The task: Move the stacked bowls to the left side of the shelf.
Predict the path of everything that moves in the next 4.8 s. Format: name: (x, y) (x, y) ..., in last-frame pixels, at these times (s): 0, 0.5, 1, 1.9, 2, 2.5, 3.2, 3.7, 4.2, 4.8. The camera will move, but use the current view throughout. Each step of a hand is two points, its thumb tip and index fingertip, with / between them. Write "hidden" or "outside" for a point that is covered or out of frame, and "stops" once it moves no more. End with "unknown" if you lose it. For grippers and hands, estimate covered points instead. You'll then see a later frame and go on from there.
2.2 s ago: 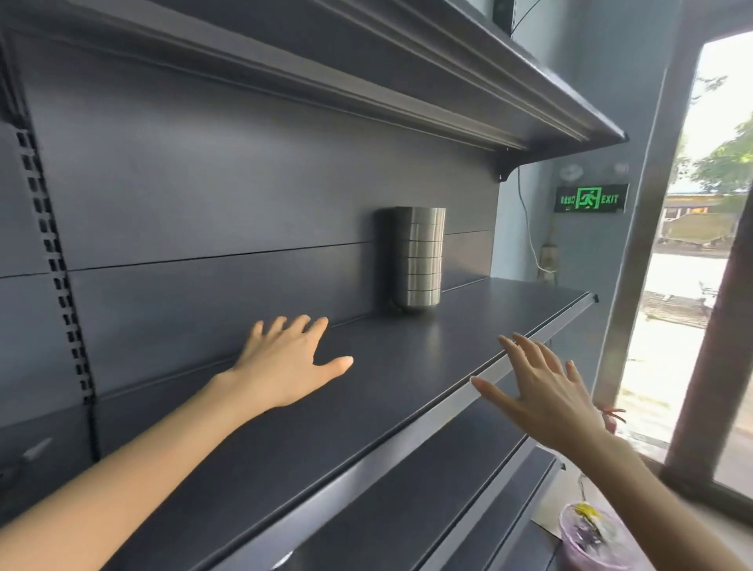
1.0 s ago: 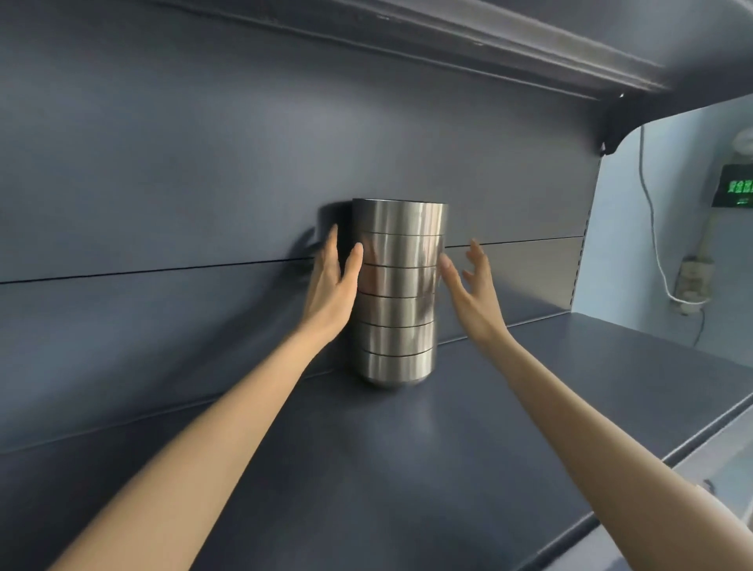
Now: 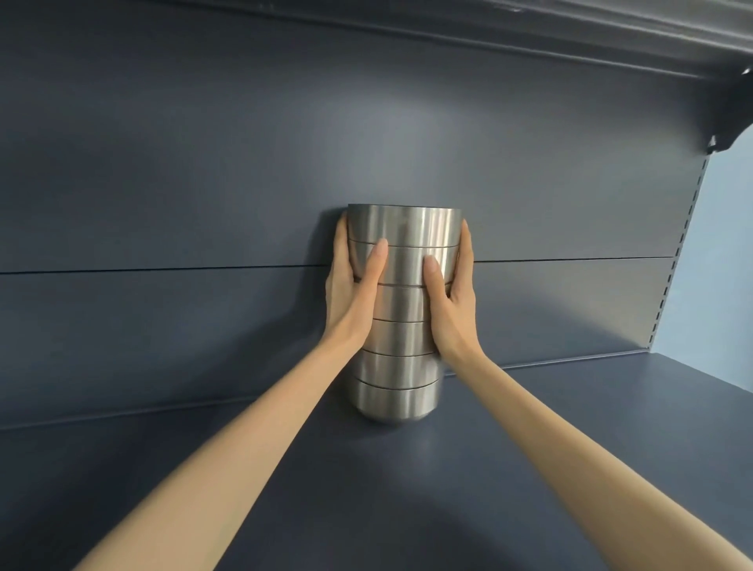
stack of three straight-sided steel bowls: (404, 263) (407, 255) (391, 225) (414, 253) (413, 246) (294, 247) outside outside hidden hidden
left hand: (385, 238)/(345, 207) (388, 229)/(342, 195) (360, 200)/(313, 171) unknown
right hand: (426, 256)/(463, 219) (433, 248)/(467, 212) (418, 219)/(456, 181) (438, 248)/(468, 211) (439, 238)/(469, 198) (322, 237)/(374, 188) outside outside unknown

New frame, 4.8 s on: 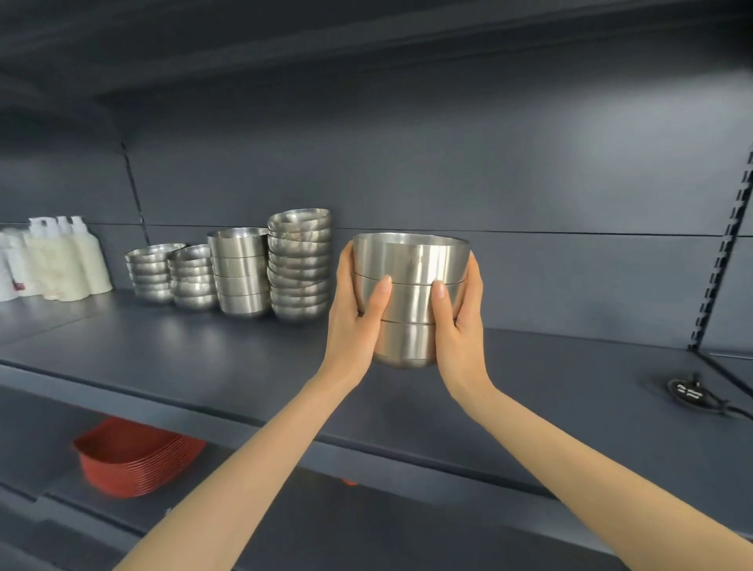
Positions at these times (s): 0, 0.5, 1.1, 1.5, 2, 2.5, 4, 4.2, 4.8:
stack of three straight-sided steel bowls: (409, 298) (369, 295) (366, 299) (362, 295) stops
left hand: (391, 274)/(358, 233) (343, 274)/(326, 248) (337, 290)/(321, 263) (349, 324)/(320, 261) (352, 315)/(326, 258) (318, 318)/(316, 281) outside outside outside
right hand: (435, 282)/(465, 247) (371, 280)/(399, 256) (357, 290)/(388, 264) (336, 327)/(379, 266) (345, 319)/(383, 263) (368, 328)/(402, 282) unknown

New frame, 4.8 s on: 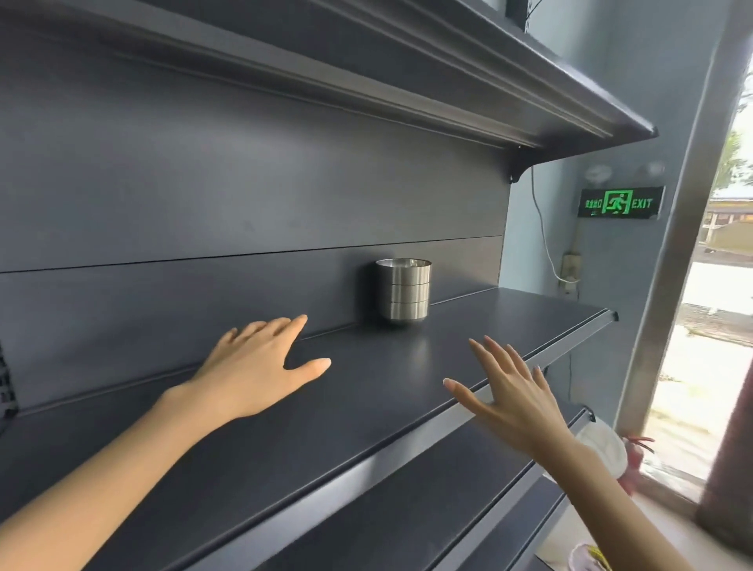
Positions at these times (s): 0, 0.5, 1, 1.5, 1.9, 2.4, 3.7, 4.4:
stack of three straight-sided steel bowls: (404, 291) (404, 291) (408, 290) (408, 289) (402, 280) (360, 294) outside outside
left hand: (330, 353)/(308, 304) (398, 307)/(371, 284) (400, 265)/(375, 259) (410, 267)/(381, 265) (401, 256)/(372, 254) (353, 263)/(327, 259) unknown
right hand: (449, 381)/(471, 333) (459, 320)/(463, 290) (426, 269)/(431, 263) (428, 271)/(423, 266) (426, 259)/(419, 256) (393, 262)/(382, 259) unknown

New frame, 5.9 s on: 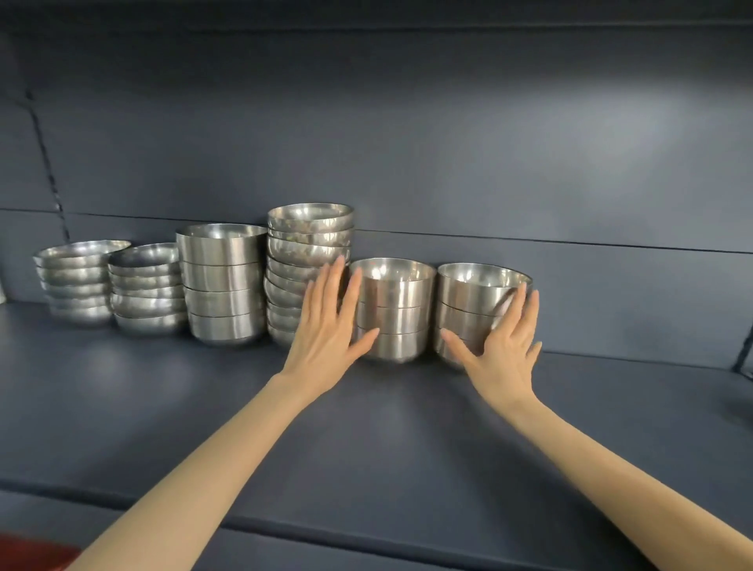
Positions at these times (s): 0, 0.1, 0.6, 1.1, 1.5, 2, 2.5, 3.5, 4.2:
left hand: (375, 325)/(354, 269) (348, 312)/(316, 260) (291, 240)/(260, 208) (298, 224)/(271, 197) (296, 246)/(263, 202) (292, 257)/(258, 225) (240, 234)/(205, 193) (224, 338)/(213, 269) (206, 300)/(122, 270)
right hand: (441, 328)/(525, 284) (418, 314)/(492, 263) (305, 231)/(359, 200) (302, 224)/(343, 214) (303, 236)/(345, 212) (299, 230)/(344, 213) (296, 223)/(351, 210) (361, 378)/(366, 286) (370, 317)/(482, 309)

